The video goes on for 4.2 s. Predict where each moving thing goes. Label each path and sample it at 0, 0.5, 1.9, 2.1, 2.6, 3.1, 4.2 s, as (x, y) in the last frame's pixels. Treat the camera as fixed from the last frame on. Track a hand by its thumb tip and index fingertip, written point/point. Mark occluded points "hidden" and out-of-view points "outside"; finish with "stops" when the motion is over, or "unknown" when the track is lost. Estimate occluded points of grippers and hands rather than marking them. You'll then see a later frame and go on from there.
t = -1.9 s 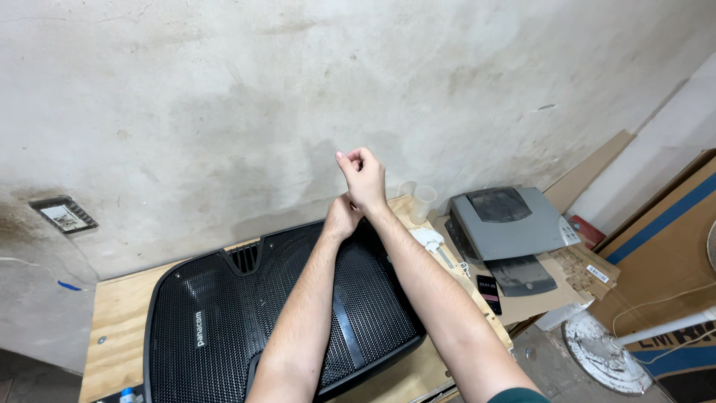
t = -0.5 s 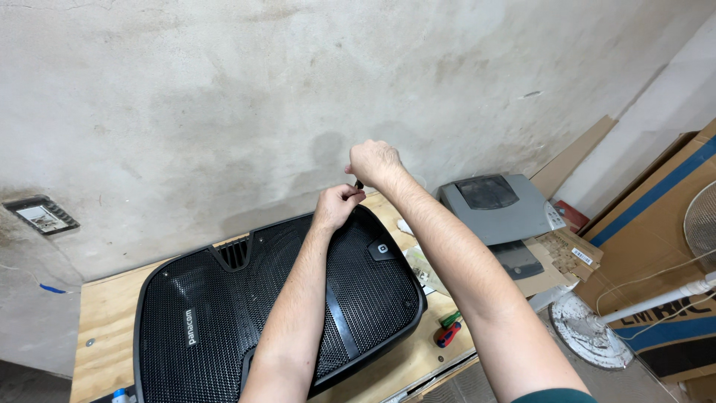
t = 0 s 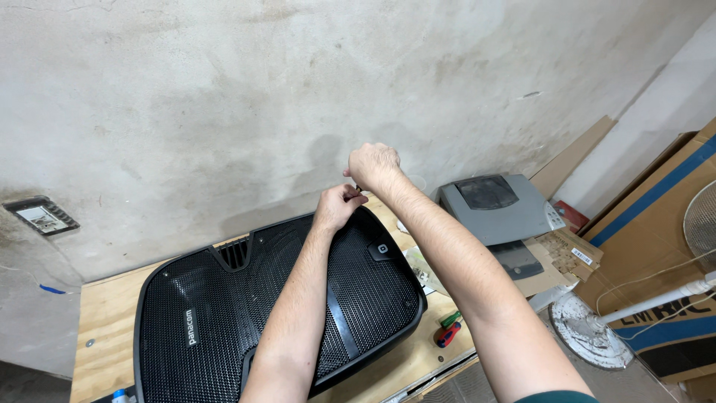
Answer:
black and yellow screwdriver: (359, 187) (361, 193) (400, 218) (407, 256) (404, 257) (356, 228) (229, 212)
left hand: (366, 200)/(361, 195) (366, 211)/(357, 204) (390, 224)/(387, 213) (381, 220)/(379, 220) (365, 215)/(366, 216) (332, 226)/(321, 198) (240, 246)/(246, 238)
right hand: (345, 172)/(361, 168) (356, 176)/(359, 176) (392, 231)/(393, 230) (408, 268)/(413, 267) (407, 267)/(411, 264) (363, 243)/(357, 226) (222, 187)/(222, 180)

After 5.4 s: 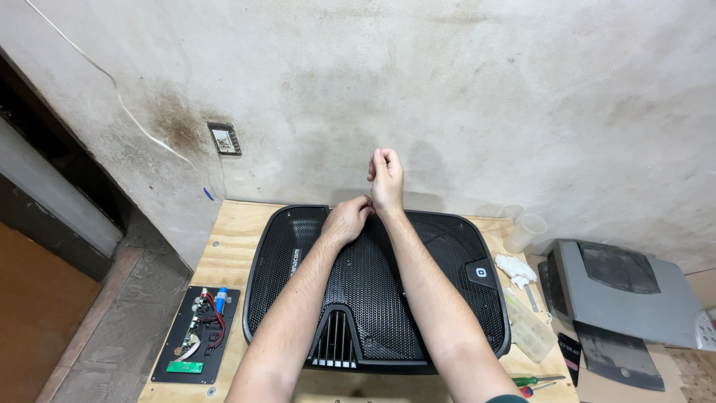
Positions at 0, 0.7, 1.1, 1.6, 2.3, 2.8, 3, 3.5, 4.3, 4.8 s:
black and yellow screwdriver: (373, 185) (369, 186) (372, 186) (370, 198) (367, 199) (382, 176) (377, 180) (366, 192) hidden hidden
left hand: (370, 208)/(374, 206) (370, 212)/(373, 212) (372, 213)/(374, 216) (373, 214)/(372, 213) (373, 214)/(371, 215) (368, 211)/(374, 213) (369, 213)/(374, 213) (366, 216)/(371, 216) (365, 222)/(371, 219) (371, 212)/(373, 215)
right hand: (379, 149)/(373, 159) (381, 152)/(368, 166) (389, 154)/(374, 169) (369, 156)/(370, 176) (361, 160)/(363, 177) (379, 156)/(377, 162) (384, 156)/(370, 162) (372, 160)/(362, 175) (379, 158)/(367, 166) (366, 161)/(358, 169)

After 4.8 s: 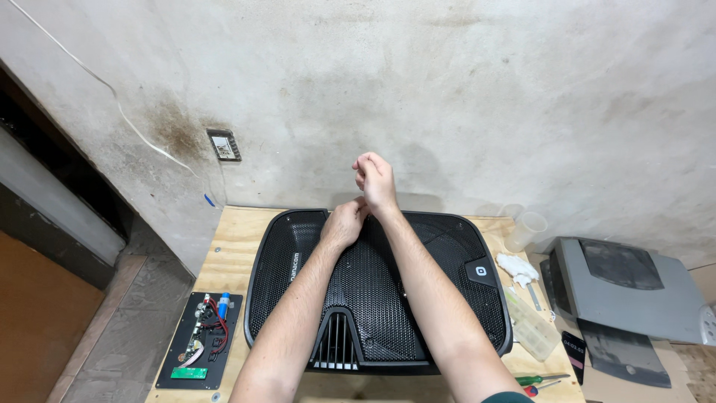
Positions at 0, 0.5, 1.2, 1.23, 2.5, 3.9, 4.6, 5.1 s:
black and yellow screwdriver: hidden (363, 188) hidden hidden (371, 171) (373, 173) (369, 169) (366, 183)
right hand: (361, 157)/(353, 166) (363, 154)/(355, 161) (365, 158)/(360, 161) (366, 157)/(360, 163) (358, 157)/(358, 165) (363, 156)/(370, 158) (359, 160)/(366, 152) (363, 166)/(359, 151)

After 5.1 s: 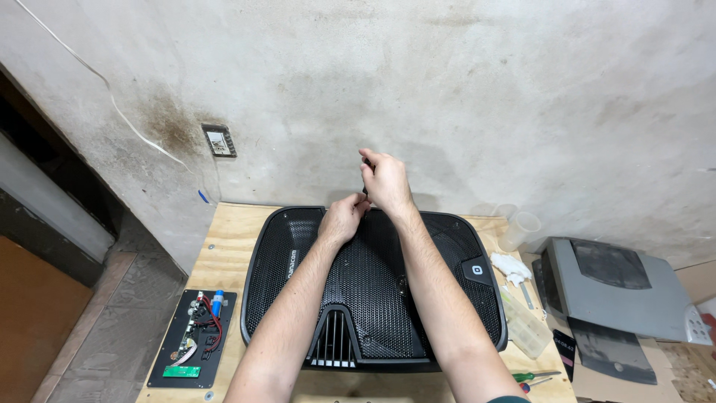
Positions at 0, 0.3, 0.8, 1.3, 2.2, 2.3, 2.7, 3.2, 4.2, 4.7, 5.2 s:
black and yellow screwdriver: (366, 182) (366, 181) (368, 183) (368, 192) (368, 173) (367, 182) (366, 183) (370, 186) (372, 188) (378, 169) (368, 191)
right hand: (363, 165)/(359, 150) (359, 163)/(364, 149) (364, 161)/(358, 153) (364, 155)/(360, 154) (355, 165)/(370, 159) (358, 164)/(368, 154) (354, 170)/(361, 153) (367, 162)/(367, 146) (366, 161)/(368, 146) (366, 154)/(371, 142) (355, 165)/(380, 170)

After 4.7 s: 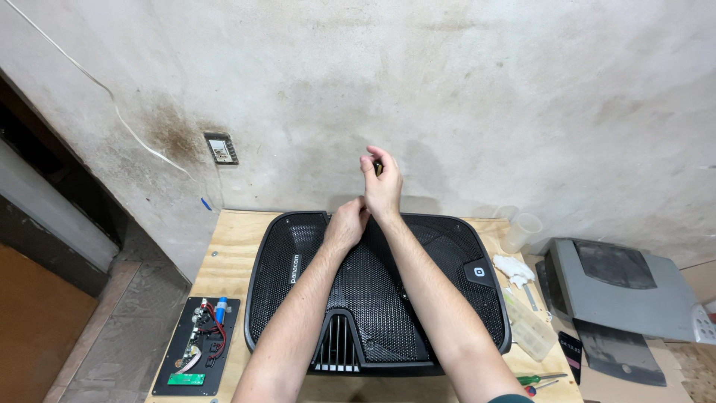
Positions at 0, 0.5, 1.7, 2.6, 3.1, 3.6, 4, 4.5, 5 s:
black and yellow screwdriver: (377, 171) (368, 193) (378, 193) (377, 198) (370, 207) (398, 204) (404, 210) (405, 204) (393, 222)
left hand: (369, 211)/(369, 210) (372, 211)/(366, 210) (376, 210)/(375, 206) (375, 215)/(371, 212) (373, 217)/(370, 213) (371, 219)/(376, 213) (375, 219)/(365, 196) (375, 212)/(366, 214) (394, 207)/(396, 210)
right hand: (365, 157)/(369, 145) (354, 168)/(379, 172) (374, 185)/(381, 177) (371, 182)/(383, 184) (370, 203)/(375, 197) (413, 202)/(411, 195) (412, 220)/(417, 215) (402, 214)/(412, 212) (391, 224)/(395, 217)

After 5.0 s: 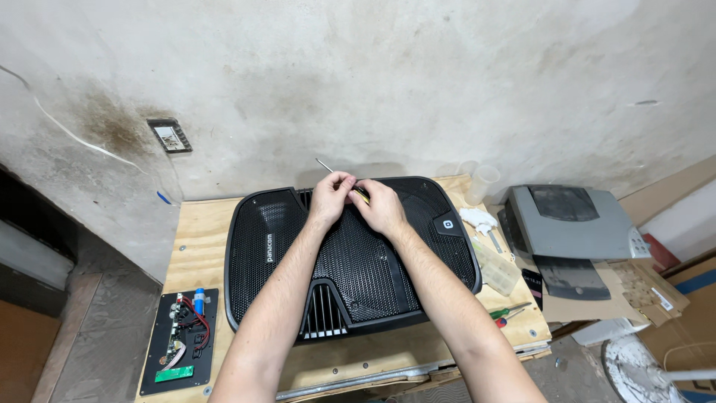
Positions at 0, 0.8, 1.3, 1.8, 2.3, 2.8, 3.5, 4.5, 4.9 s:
black and yellow screwdriver: (355, 190) (350, 218) (346, 220) (348, 220) (346, 193) (262, 169) (239, 152) (245, 168) (240, 151)
left hand: (353, 176)/(356, 179) (362, 191)/(358, 196) (357, 191)/(353, 199) (358, 190)/(354, 198) (335, 178)/(333, 183) (243, 172)/(253, 177) (245, 156)/(227, 133) (242, 147)/(241, 132) (250, 144)/(229, 128)
right hand: (352, 193)/(355, 185) (460, 186)/(458, 185) (469, 269)/(467, 270) (475, 260)/(472, 264) (373, 206)/(374, 184) (258, 173)/(260, 160) (256, 182)/(249, 175) (247, 198)/(244, 193) (247, 194)/(244, 193)

